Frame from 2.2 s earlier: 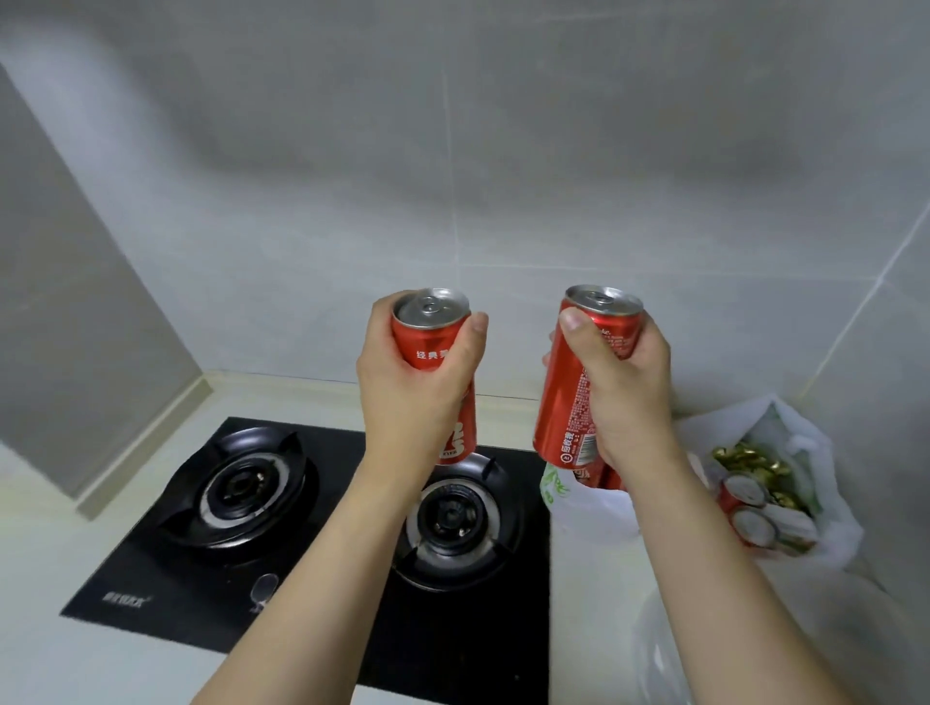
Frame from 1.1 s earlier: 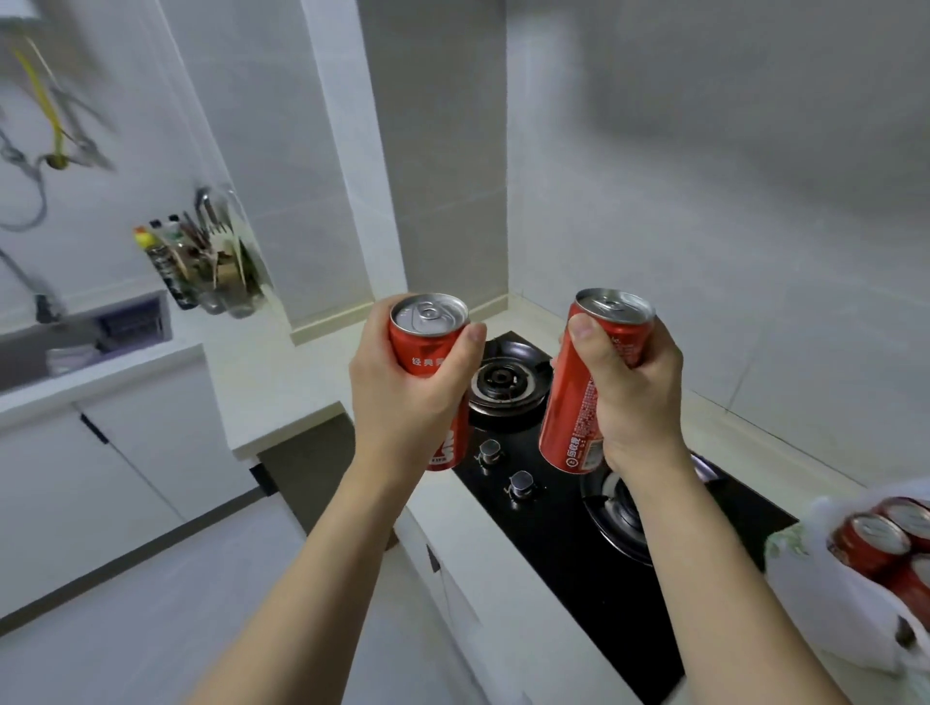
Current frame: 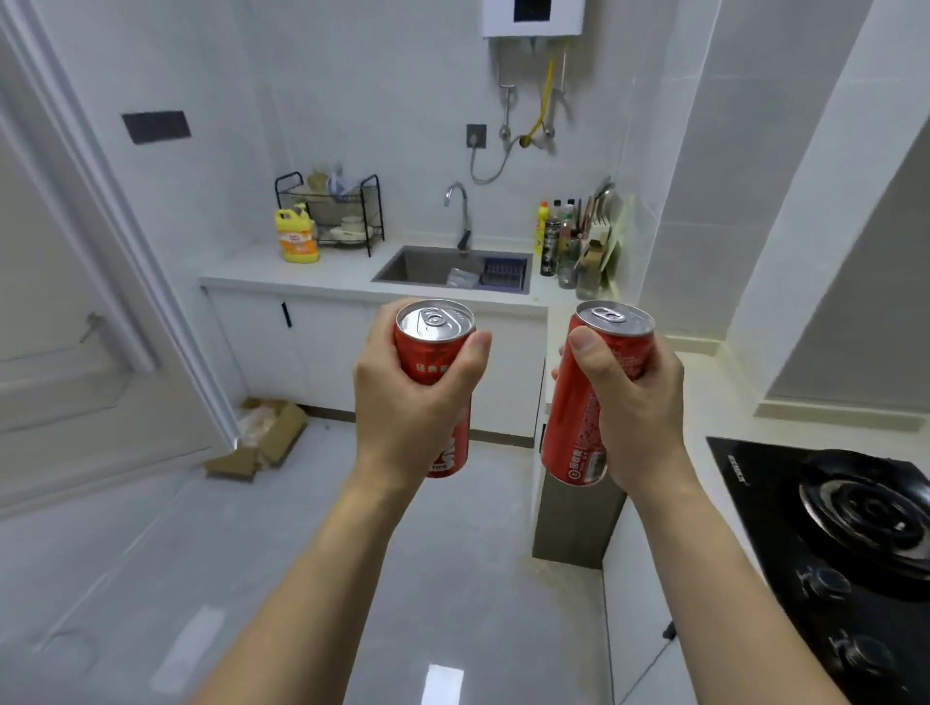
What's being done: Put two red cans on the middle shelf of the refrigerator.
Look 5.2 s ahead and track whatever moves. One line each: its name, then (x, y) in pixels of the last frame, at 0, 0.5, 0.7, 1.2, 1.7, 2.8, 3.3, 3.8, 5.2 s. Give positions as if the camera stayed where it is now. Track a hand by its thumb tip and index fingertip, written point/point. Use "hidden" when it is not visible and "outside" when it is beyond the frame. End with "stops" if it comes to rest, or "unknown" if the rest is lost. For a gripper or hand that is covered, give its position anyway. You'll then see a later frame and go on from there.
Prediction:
red soda can: (436, 384) (174, 476) outside hidden hidden hidden hidden hidden hidden
red soda can: (593, 394) (354, 434) (176, 506) outside hidden outside hidden hidden outside
left hand: (489, 336)/(445, 312) (219, 398)/(168, 389) outside unknown
right hand: (574, 332)/(580, 324) (330, 363)/(344, 344) (155, 428)/(181, 392) outside unknown

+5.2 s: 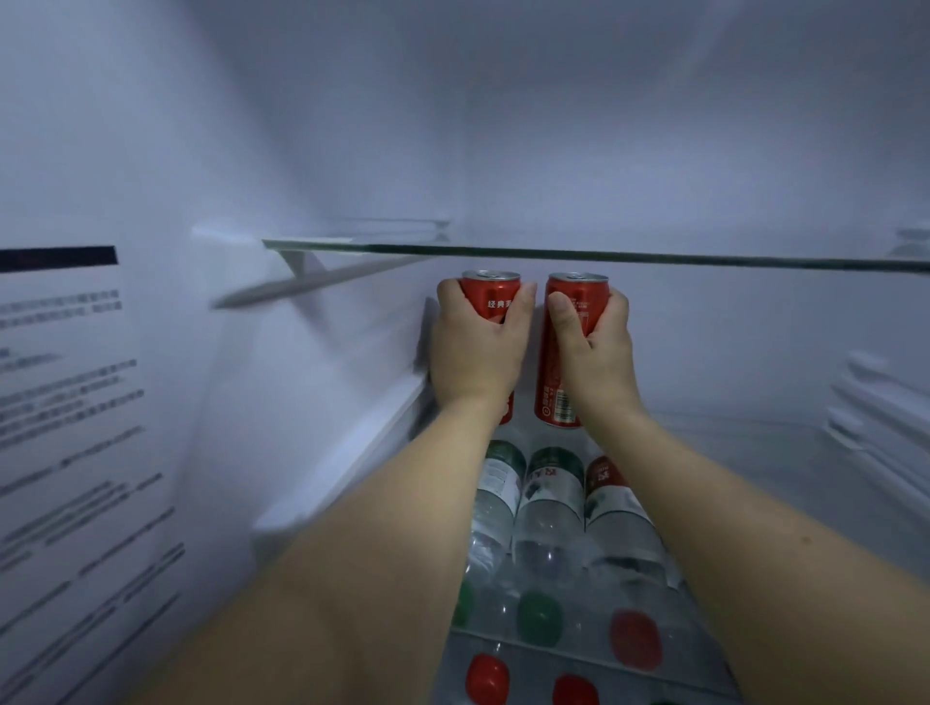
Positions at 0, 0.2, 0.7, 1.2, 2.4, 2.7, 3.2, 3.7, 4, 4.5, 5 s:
red soda can: (570, 349) (566, 347) (557, 343) (545, 339) (545, 349) (545, 349) (545, 349) (545, 349) (545, 349) (545, 349) hidden
left hand: (531, 281)/(481, 286) (532, 281)/(484, 288) (523, 298)/(489, 288) (507, 312)/(451, 273) (533, 349)/(471, 296) (571, 456)/(525, 354) outside/(329, 616) outside unknown
right hand: (558, 293)/(584, 285) (558, 307)/(573, 299) (553, 318)/(569, 305) (541, 336)/(578, 296) (600, 386)/(640, 340) (671, 525)/(699, 422) outside unknown

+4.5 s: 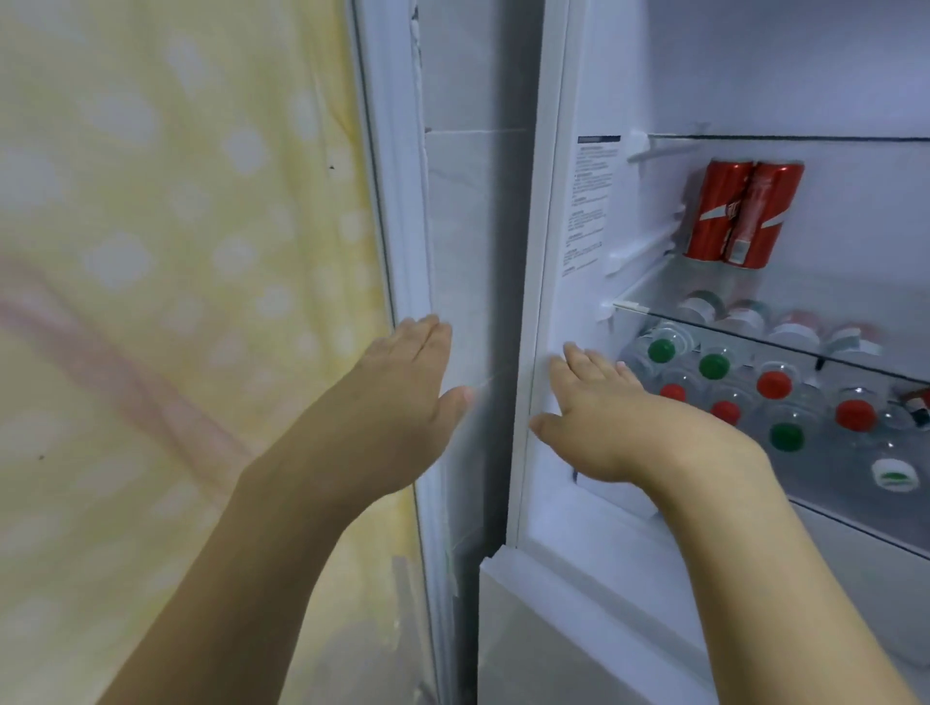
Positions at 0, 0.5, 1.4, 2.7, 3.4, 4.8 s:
left hand: (466, 378)/(445, 309) (229, 437)/(202, 349) outside unknown
right hand: (534, 405)/(551, 343) (306, 448)/(325, 367) outside unknown

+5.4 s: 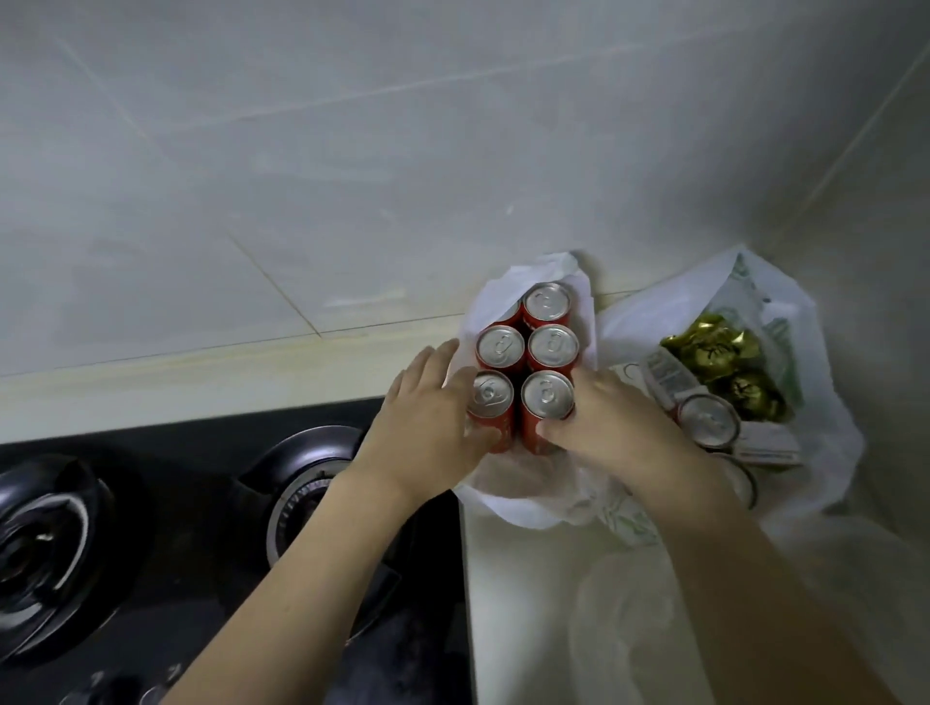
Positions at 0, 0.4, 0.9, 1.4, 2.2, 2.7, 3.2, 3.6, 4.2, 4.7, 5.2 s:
red soda can: (490, 408) (490, 406) (484, 413) (423, 419) hidden hidden hidden hidden hidden hidden hidden
red soda can: (546, 410) (544, 407) (549, 413) (577, 396) hidden hidden hidden hidden hidden hidden hidden
left hand: (500, 426)/(480, 362) (505, 423)/(472, 360) (508, 434)/(481, 382) (459, 432)/(420, 361) unknown
right hand: (533, 427)/(556, 391) (520, 426)/(559, 393) (525, 424)/(564, 397) (534, 385)/(588, 339) unknown

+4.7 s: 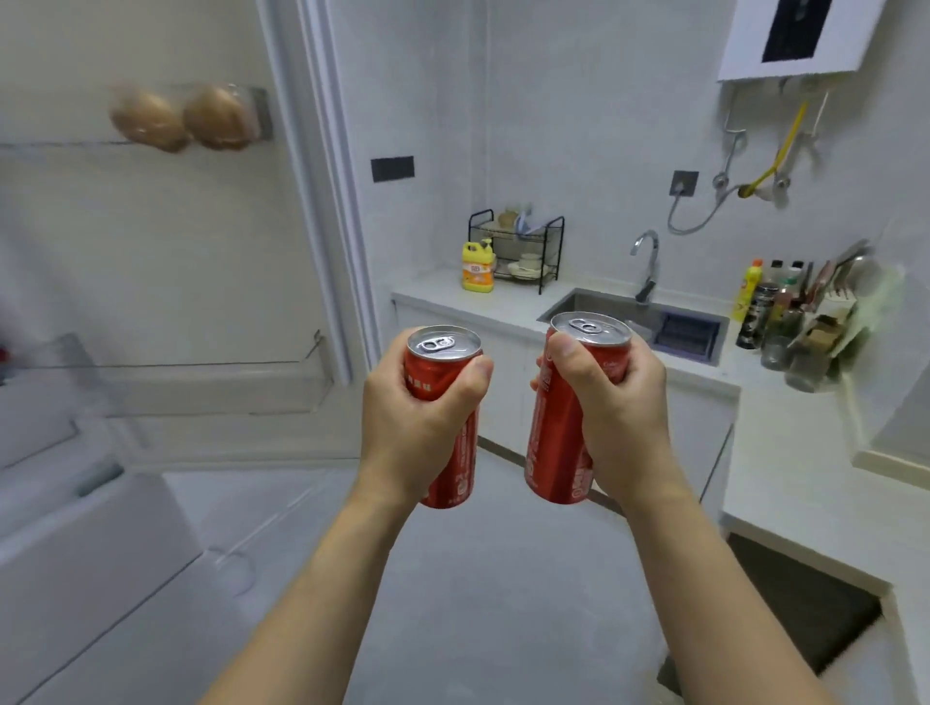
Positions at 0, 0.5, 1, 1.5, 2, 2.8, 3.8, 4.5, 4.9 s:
red soda can: (443, 414) (88, 503) outside outside outside outside outside outside outside
red soda can: (574, 408) (241, 447) outside outside outside outside outside outside outside
left hand: (489, 363)/(466, 351) (130, 416)/(108, 419) outside outside outside outside outside outside outside
right hand: (551, 340)/(557, 332) (207, 384)/(217, 365) outside outside outside outside outside outside outside

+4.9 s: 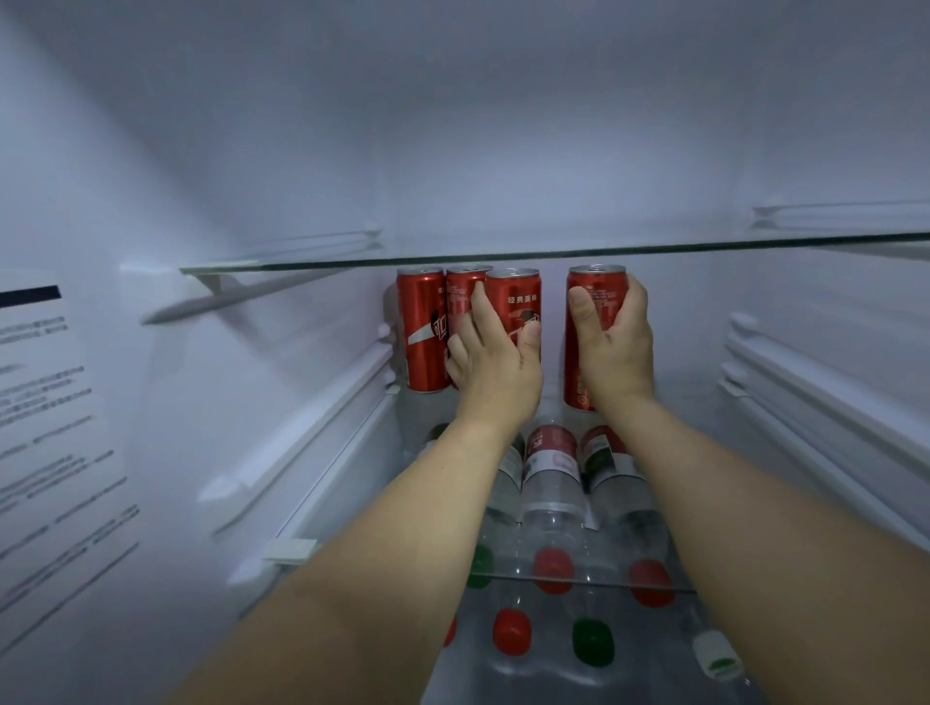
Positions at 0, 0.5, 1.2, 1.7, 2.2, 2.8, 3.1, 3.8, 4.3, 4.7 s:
red soda can: (594, 337) (591, 335) (582, 329) (573, 327) stops
left hand: (531, 319)/(474, 279) (536, 332)/(474, 285) (519, 369)/(503, 289) (521, 366)/(503, 289) (520, 365)/(500, 289) (530, 351)/(508, 279) (522, 378)/(490, 312) (460, 453)/(417, 365) outside/(315, 542) outside/(313, 564)
right hand: (577, 288)/(604, 277) (580, 292)/(599, 276) (575, 300)/(609, 270) (573, 310)/(606, 277) (573, 311)/(604, 277) (589, 342)/(604, 325) (604, 396)/(637, 346) (561, 519)/(579, 429) outside/(532, 595) outside/(502, 611)

